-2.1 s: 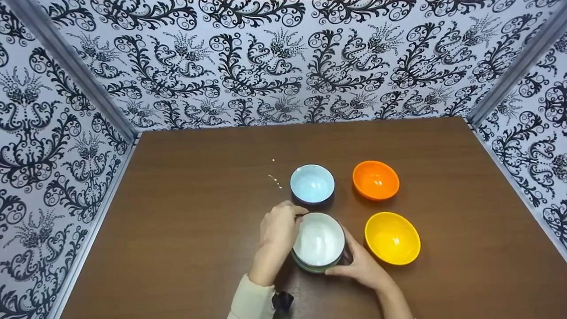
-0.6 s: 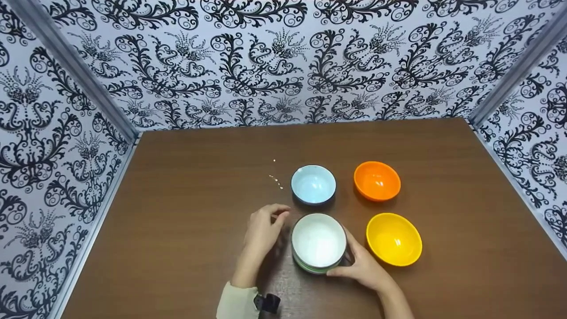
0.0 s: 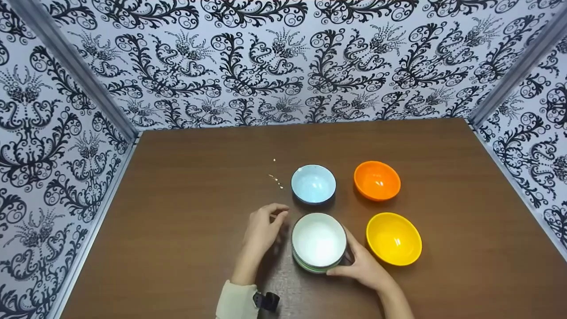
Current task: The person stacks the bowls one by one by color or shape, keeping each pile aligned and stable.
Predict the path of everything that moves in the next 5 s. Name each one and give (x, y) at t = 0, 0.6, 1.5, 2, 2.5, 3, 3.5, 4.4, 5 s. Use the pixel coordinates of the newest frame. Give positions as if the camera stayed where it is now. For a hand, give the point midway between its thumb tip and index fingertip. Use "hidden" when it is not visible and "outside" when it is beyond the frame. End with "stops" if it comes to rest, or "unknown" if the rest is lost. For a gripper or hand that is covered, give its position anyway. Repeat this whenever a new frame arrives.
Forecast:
left hand: (289, 212) (285, 212) (281, 210) (284, 205) (287, 200) (290, 195) (293, 193) (293, 185) (297, 184)

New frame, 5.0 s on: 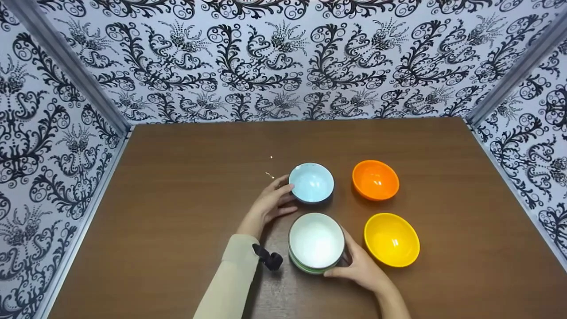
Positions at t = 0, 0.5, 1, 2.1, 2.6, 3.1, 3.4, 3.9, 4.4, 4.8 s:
light blue bowl with dark rim: (311, 183) (311, 182) (311, 183) (302, 182) (301, 181) (303, 185) (306, 189) (310, 203) (313, 217) (317, 224)
left hand: (294, 183) (295, 182) (295, 184) (285, 186) (283, 184) (283, 187) (285, 188) (291, 195) (296, 202) (302, 203)

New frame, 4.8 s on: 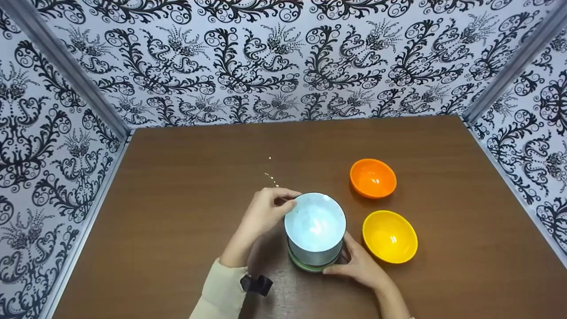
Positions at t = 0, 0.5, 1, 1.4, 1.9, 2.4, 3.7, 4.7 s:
light blue bowl with dark rim: (315, 222) (318, 225) (317, 229) (317, 233) stops
left hand: (300, 202) (306, 202) (304, 205) (304, 208) (304, 208) (303, 210) (303, 213) (301, 224)

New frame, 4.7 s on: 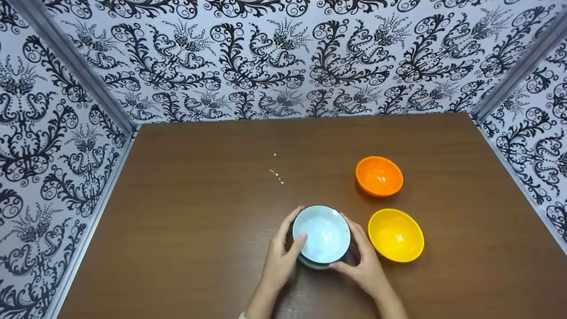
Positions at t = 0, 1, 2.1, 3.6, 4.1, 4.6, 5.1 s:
left hand: (306, 222) (309, 242) stops
right hand: (336, 241) (346, 238) (419, 224) (420, 242) (415, 242) (411, 242) (409, 241)

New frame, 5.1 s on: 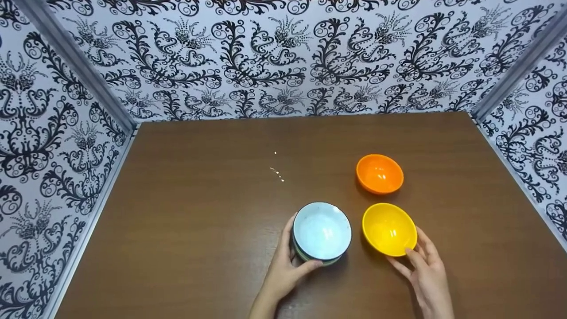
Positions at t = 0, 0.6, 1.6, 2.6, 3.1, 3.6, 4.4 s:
yellow bowl: (390, 229) (390, 228) (387, 224) (372, 218) (352, 217) (338, 218) (322, 228)
right hand: (410, 238) (411, 237) (411, 233) (400, 223) (380, 218) (362, 216) (347, 223)

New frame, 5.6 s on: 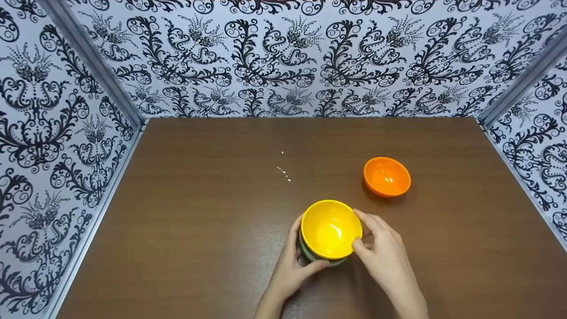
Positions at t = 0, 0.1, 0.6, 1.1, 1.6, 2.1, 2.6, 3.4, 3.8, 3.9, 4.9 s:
right hand: (357, 227) (357, 227) (355, 227) (345, 233) (345, 237) (345, 237) (345, 236) (348, 237) (352, 237) (353, 237) (369, 231)

